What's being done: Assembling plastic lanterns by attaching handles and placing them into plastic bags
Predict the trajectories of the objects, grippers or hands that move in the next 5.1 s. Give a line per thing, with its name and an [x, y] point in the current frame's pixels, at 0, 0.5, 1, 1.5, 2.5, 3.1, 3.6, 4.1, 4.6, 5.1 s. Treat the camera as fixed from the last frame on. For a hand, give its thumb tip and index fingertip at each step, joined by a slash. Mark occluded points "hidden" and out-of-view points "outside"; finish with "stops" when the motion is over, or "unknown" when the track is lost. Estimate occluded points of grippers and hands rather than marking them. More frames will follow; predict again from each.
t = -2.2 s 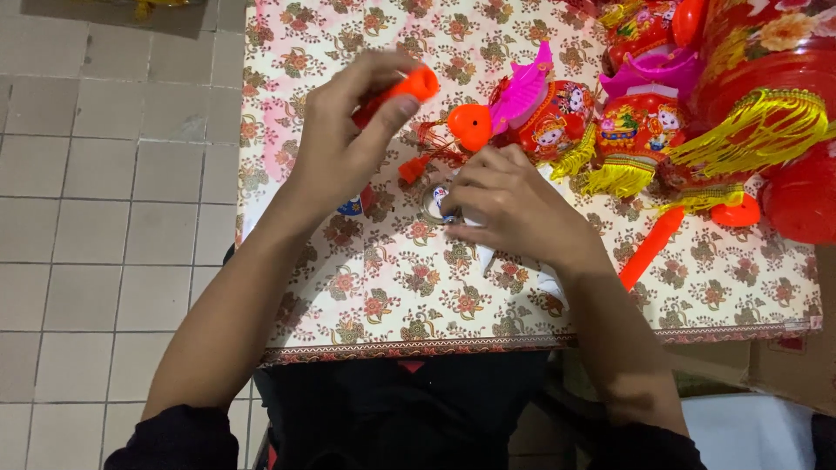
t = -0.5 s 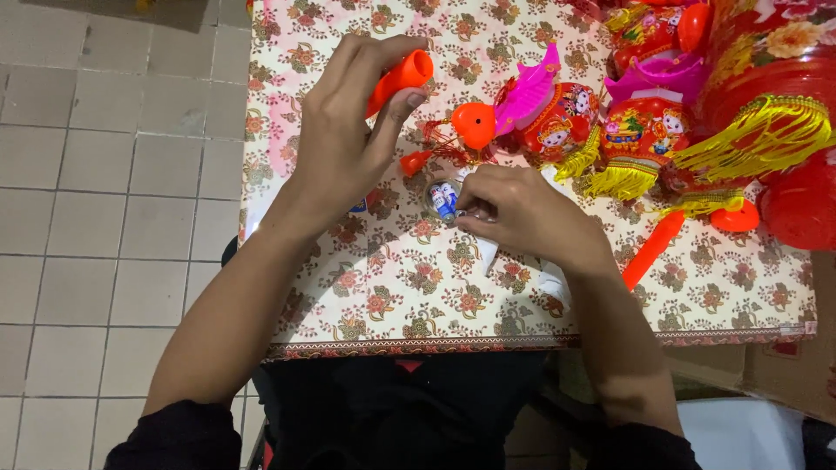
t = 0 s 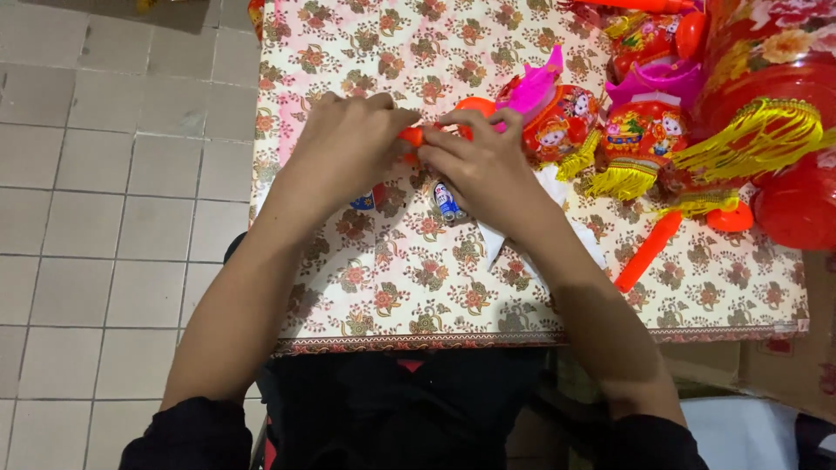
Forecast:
orange plastic handle tube: [400, 136] [399, 124] [422, 140] [439, 146] [428, 116] [440, 100] [445, 99] [443, 101] [443, 108] [440, 124]
red lantern with pink roof and yellow fringe: [559, 120] [575, 115] [573, 108] [575, 110] [583, 106] [585, 101] stops
left hand: [410, 163]/[397, 139] [403, 137]/[407, 122] [435, 149]/[442, 137] [443, 156]/[445, 146] [408, 84]/[402, 31] [416, 92]/[424, 47] [414, 68]/[419, 66] [415, 69]/[425, 81] [438, 106]/[427, 82] [444, 134]/[443, 113]
right hand: [441, 175]/[418, 150] [448, 151]/[452, 121] [463, 154]/[465, 132] [470, 160]/[470, 146] [484, 147]/[501, 137] [499, 140]/[513, 130] [504, 137]/[518, 124] [504, 134]/[518, 124] [504, 135]/[517, 123] [513, 139]/[518, 123]

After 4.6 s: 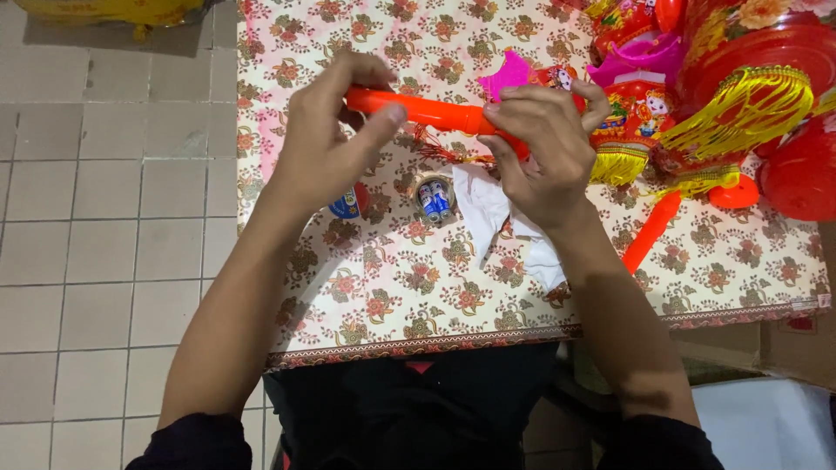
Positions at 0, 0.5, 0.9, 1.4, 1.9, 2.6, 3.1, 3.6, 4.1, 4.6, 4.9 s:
orange plastic handle tube: [410, 108] [410, 124] [431, 132] [398, 89] [378, 90] outside [367, 94] [393, 124] [387, 125] [375, 109] [387, 109]
red lantern with pink roof and yellow fringe: [554, 84] [553, 84] [553, 85] [528, 120] [499, 110] [352, 43] [436, 109] [461, 122] [443, 104] [434, 103] [449, 141]
white wiping cloth: [479, 204] [479, 204] [479, 204] [479, 204] [479, 204] [481, 205] [507, 121] [488, 109] [482, 141] [485, 122] [494, 138]
left hand: [399, 108]/[389, 84] [417, 134]/[412, 113] [419, 135]/[436, 117] [406, 103]/[403, 71] [384, 89]/[398, 69] [270, 54]/[380, 41] [415, 117]/[418, 83] [451, 160]/[407, 91] [396, 108]/[398, 74] [416, 120]/[398, 70] [422, 145]/[422, 84]
right hand: [478, 129]/[489, 116] [484, 133]/[491, 115] [476, 130]/[480, 117] [558, 107]/[539, 71] [468, 143]/[532, 30] [485, 166]/[481, 143] [520, 96]/[533, 93] [495, 157]/[495, 94] [496, 142]/[498, 124] [481, 176]/[470, 116] [498, 175]/[486, 101]

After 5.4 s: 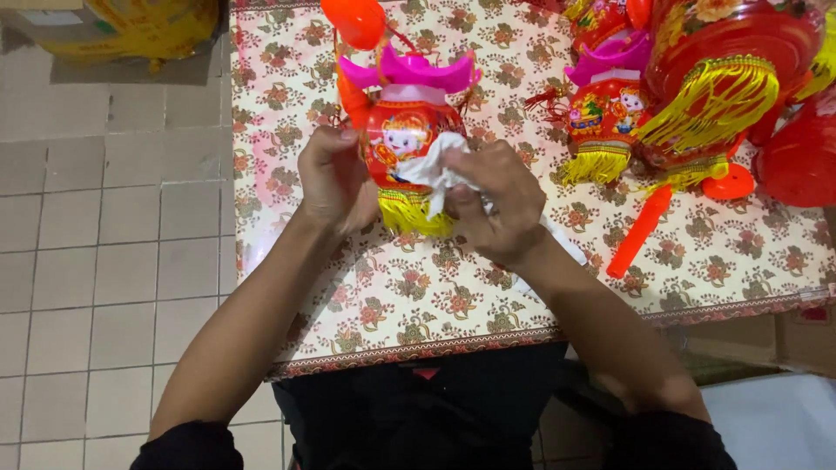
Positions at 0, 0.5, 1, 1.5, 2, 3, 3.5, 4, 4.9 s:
orange plastic handle tube: [354, 107] [352, 111] [369, 113] [371, 86] hidden hidden hidden hidden hidden
red lantern with pink roof and yellow fringe: [409, 138] [400, 156] [400, 162] [400, 134] [378, 135] [400, 142] [384, 134] [383, 130] [368, 105]
white wiping cloth: [438, 167] [434, 154] [439, 172] [392, 181] [381, 184] [422, 155] [399, 194] [406, 186] [488, 116]
left hand: [355, 134]/[395, 98] [360, 131]/[392, 104] [355, 131]/[405, 115] [339, 102]/[391, 78] [329, 104]/[398, 91] [346, 111]/[413, 136] [325, 106]/[439, 135] [336, 106]/[419, 122] [349, 99]/[333, 50]
right hand: [460, 187]/[442, 161] [466, 178]/[445, 143] [453, 184]/[442, 146] [430, 197]/[405, 179] [397, 211]/[421, 183] [415, 187]/[437, 135] [399, 232]/[403, 176] [412, 193]/[418, 176] [476, 129]/[492, 83]

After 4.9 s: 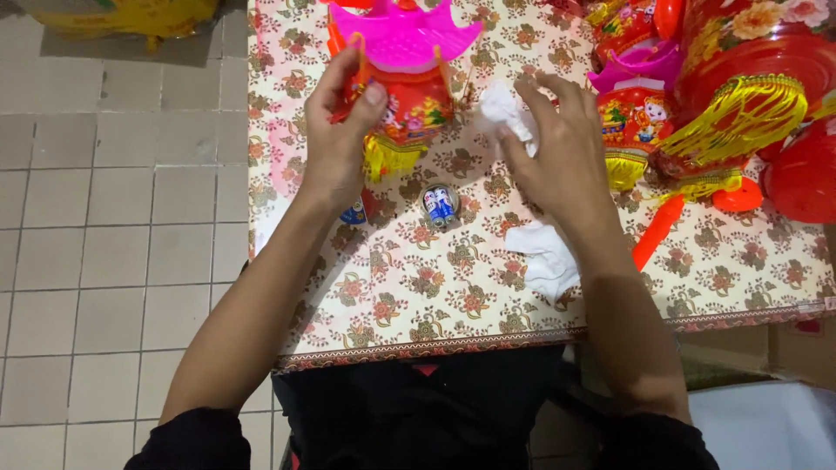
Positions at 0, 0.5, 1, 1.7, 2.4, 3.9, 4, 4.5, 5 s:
orange plastic handle tube: hidden [429, 140] [399, 103] [407, 92] [391, 113] outside outside [784, 438] [746, 422]
red lantern with pink roof and yellow fringe: [400, 97] [493, 119] [520, 108] [519, 107] [542, 92] outside outside outside [785, 457]
white wiping cloth: [507, 115] hidden hidden [506, 141] stops
clear plastic bag: [763, 426] [763, 426] [763, 426] [763, 426] [763, 426] [763, 426] [763, 426] [763, 426] outside
left hand: [385, 90]/[365, 38] [467, 160]/[441, 70] [418, 118]/[396, 34] [404, 106]/[399, 42] [421, 110]/[393, 74] outside outside outside/[819, 440] [781, 467]/[775, 423]
right hand: [502, 128]/[521, 82] [500, 143]/[527, 66] [551, 118]/[585, 62] [547, 120]/[594, 60] [496, 123]/[606, 53] outside outside [713, 462]/[731, 453] [696, 457]/[698, 456]

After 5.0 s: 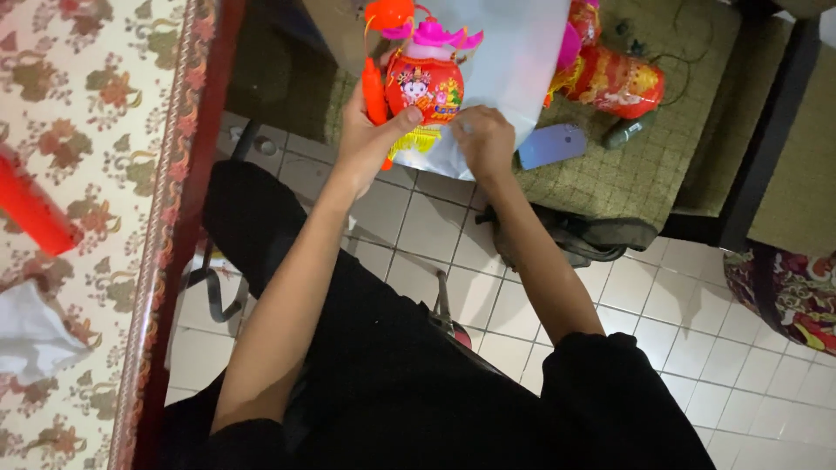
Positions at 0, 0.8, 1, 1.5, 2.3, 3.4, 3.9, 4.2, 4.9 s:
orange plastic handle tube: [378, 107] [367, 109] [325, 87] outside outside outside outside [28, 309] [73, 317]
red lantern with pink roof and yellow fringe: [425, 86] [408, 66] [385, 39] outside outside outside outside outside [5, 262]
clear plastic bag: [503, 72] [402, 153] [286, 282] [49, 426] outside outside outside outside outside
left hand: [421, 109]/[399, 64] [385, 94]/[371, 45] [336, 91]/[355, 30] unknown
right hand: [455, 123]/[454, 120] [499, 76]/[496, 82] [449, 89]/[448, 85] [108, 85]/[94, 94] [4, 315]/outside outside outside [52, 313]/outside [106, 315]/outside

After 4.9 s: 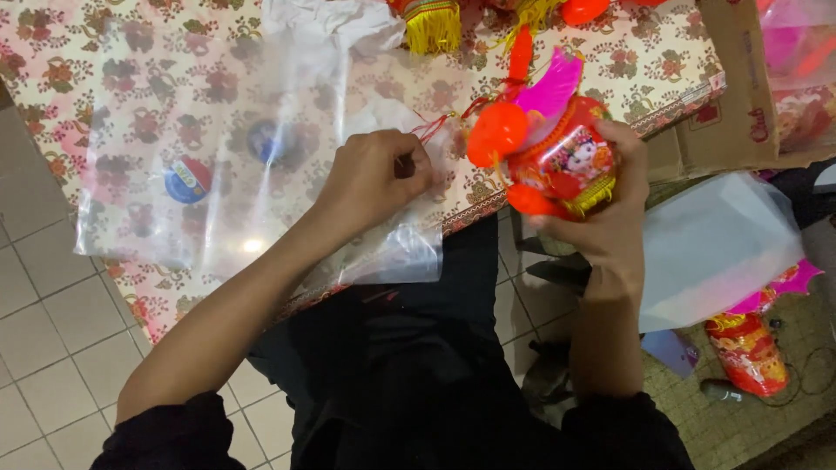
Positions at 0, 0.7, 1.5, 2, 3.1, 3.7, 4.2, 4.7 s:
orange plastic handle tube: [536, 202] [480, 239] [369, 190] [404, 191] hidden [314, 165] [309, 117] [215, 121]
red lantern with pink roof and yellow fringe: [564, 157] [488, 188] [387, 143] [437, 135] [319, 148] [285, 102] [302, 64] [248, 68]
clear plastic bag: [261, 163] [282, 144] [345, 135] [327, 134] [371, 189] [373, 211] [331, 123] [242, 53]
left hand: [427, 175]/[423, 182] [408, 153]/[428, 129] [500, 247]/[520, 239] [366, 298]/[240, 249] [464, 285]/[394, 190] [281, 286]/[315, 163] [200, 231]/[26, 182] outside
right hand: [537, 215]/[597, 134] [482, 254]/[465, 190] [408, 231]/[412, 129] [407, 210]/[475, 81] [435, 185]/[446, 132] [638, 148]/[612, 73] [458, 66]/[431, 49] outside

